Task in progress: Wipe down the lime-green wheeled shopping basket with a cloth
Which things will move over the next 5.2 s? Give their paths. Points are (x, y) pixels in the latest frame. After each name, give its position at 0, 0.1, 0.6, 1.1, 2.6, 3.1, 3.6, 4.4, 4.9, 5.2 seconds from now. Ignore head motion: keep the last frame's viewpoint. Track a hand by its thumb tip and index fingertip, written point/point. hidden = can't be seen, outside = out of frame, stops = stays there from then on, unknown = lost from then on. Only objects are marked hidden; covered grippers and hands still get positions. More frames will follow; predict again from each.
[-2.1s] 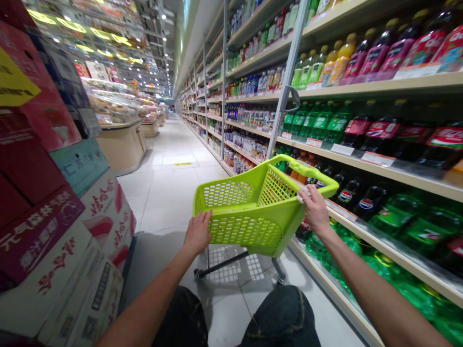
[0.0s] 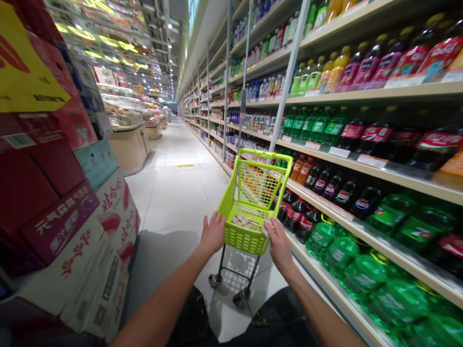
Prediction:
small whitish cloth: (266, 229) (261, 230) (265, 226) (264, 239) (257, 237) (265, 233) (277, 234) (275, 251) (260, 228) (243, 247)
right hand: (271, 236)/(261, 224) (269, 235)/(258, 222) (269, 234)/(260, 221) (274, 253)/(263, 240) (262, 252)/(252, 239) (266, 251)/(258, 239) (281, 246)/(272, 232) (282, 258)/(273, 239) (264, 245)/(256, 231) (245, 252)/(237, 247)

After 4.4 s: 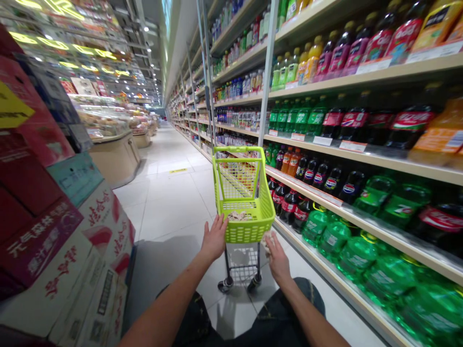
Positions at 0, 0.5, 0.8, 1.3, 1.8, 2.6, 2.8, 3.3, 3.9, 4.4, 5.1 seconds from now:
lime-green wheeled shopping basket: (242, 202) (241, 198) (242, 199) (242, 199) (241, 200) (242, 201) (244, 202) (244, 201) (246, 194) (246, 193) (240, 194)
small whitish cloth: (267, 242) (250, 221) (235, 242) (248, 227) (267, 215) (273, 211) (247, 217) (237, 220) (251, 210) (262, 221) (231, 216)
left hand: (218, 235)/(227, 218) (219, 233)/(227, 217) (217, 233)/(227, 217) (218, 235)/(228, 218) (218, 236)/(228, 218) (222, 236)/(231, 220) (221, 236)/(230, 220) (222, 238)/(231, 221) (254, 219)/(246, 200) (261, 223)/(263, 222) (231, 218)/(234, 218)
right hand: (274, 247)/(264, 230) (255, 237)/(246, 224) (237, 246)/(230, 242) (252, 242)/(242, 233) (268, 226)/(261, 214) (272, 222)/(266, 210) (253, 228)/(243, 219) (247, 233)/(236, 220) (257, 212)/(249, 206) (269, 216)/(265, 210) (258, 216)/(255, 208)

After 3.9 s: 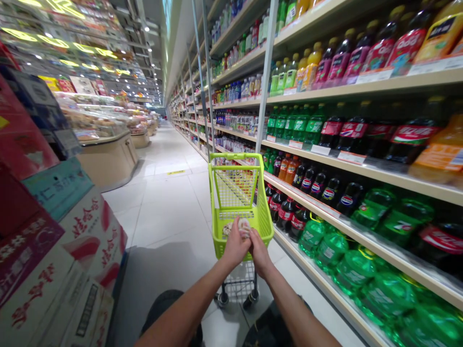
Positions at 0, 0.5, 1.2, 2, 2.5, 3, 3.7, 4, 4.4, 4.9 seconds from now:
lime-green wheeled shopping basket: (239, 211) (240, 208) (234, 209) (229, 206) (224, 203) (217, 206) (216, 208) (217, 207) (220, 210) (221, 213)
small whitish cloth: (245, 228) (256, 240) (224, 233) (228, 230) (223, 216) (211, 207) (195, 201) (204, 193) (215, 209) (232, 218)
left hand: (247, 239)/(240, 217) (254, 243)/(257, 241) (224, 236)/(227, 236) (228, 234)/(228, 238) (222, 219)/(226, 215) (212, 208)/(212, 210) (197, 201)/(197, 204) (203, 195)/(204, 196) (213, 205)/(213, 210) (231, 218)/(231, 222)
right hand: (250, 232)/(242, 224) (263, 235)/(260, 227) (252, 234)/(249, 224) (256, 230)/(253, 226) (251, 237)/(247, 233) (253, 233)/(249, 231) (262, 223)/(263, 206) (265, 224)/(265, 205) (269, 223)/(263, 215) (272, 224)/(267, 213)

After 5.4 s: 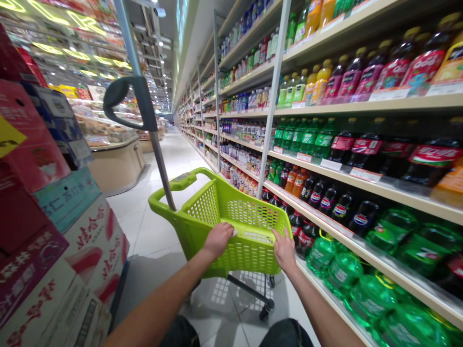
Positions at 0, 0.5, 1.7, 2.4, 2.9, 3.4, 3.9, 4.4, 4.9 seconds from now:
lime-green wheeled shopping basket: (225, 227) (225, 226) (224, 226) (223, 222) (223, 223) (227, 221) (227, 221) (233, 224) (234, 223)
small whitish cloth: (234, 233) (219, 226) (205, 217) (235, 229) (245, 232) (249, 233) (253, 234) (249, 226) (250, 235)
left hand: (233, 231)/(232, 234) (221, 228)/(221, 230) (208, 217)/(206, 219) (235, 229)/(233, 233) (248, 234)/(245, 237) (242, 232)/(246, 225) (222, 231)/(221, 227) (230, 233)/(232, 228) (253, 239)/(255, 239)
right hand: (278, 241)/(272, 230) (279, 240)/(272, 231) (278, 241)/(272, 230) (279, 240)/(273, 228) (275, 238)/(271, 226) (245, 242)/(242, 225) (260, 240)/(252, 234) (257, 237)/(251, 231) (253, 244)/(251, 235)

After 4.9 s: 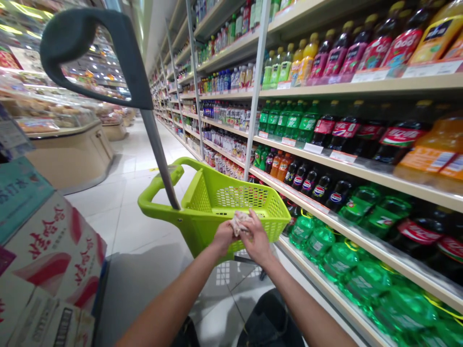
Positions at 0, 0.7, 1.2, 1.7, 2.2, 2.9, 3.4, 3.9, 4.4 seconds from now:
small whitish cloth: (239, 223) (248, 217) (271, 213) (273, 216) (227, 214) (202, 181) (178, 184) (197, 207) (208, 210)
left hand: (243, 226)/(244, 226) (213, 223)/(217, 217) (213, 225)/(216, 212) (172, 212)/(166, 198) (178, 217)/(179, 200) (175, 218)/(184, 201) (172, 222)/(182, 201) (171, 222)/(181, 200) (198, 224)/(207, 207)
right hand: (243, 231)/(240, 222) (254, 219)/(247, 212) (274, 219)/(267, 211) (281, 221)/(274, 212) (234, 222)/(224, 212) (210, 187)/(199, 181) (179, 198)/(162, 196) (207, 217)/(196, 209) (216, 220)/(206, 212)

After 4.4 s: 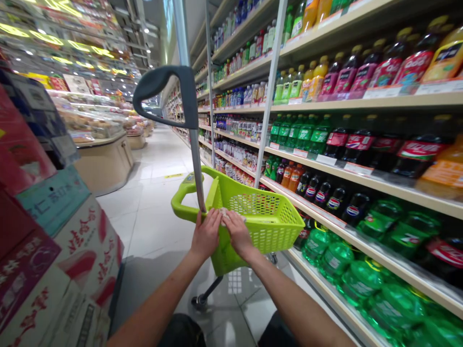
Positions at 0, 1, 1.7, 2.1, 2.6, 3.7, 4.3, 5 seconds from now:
small whitish cloth: (224, 217) (249, 220) (281, 222) (280, 226) (279, 223) (274, 223) (257, 219) (289, 225)
left hand: (215, 230)/(224, 214) (231, 231)/(233, 218) (234, 230)/(229, 215) (232, 229)/(228, 215) (220, 225)/(231, 213) (223, 230)/(233, 220) (224, 232)/(235, 220) (227, 239)/(233, 220)
right hand: (231, 228)/(222, 219) (258, 232)/(249, 223) (279, 227)/(272, 218) (281, 230)/(273, 222) (282, 229)/(274, 220) (275, 230)/(267, 222) (269, 231)/(260, 223) (289, 232)/(280, 224)

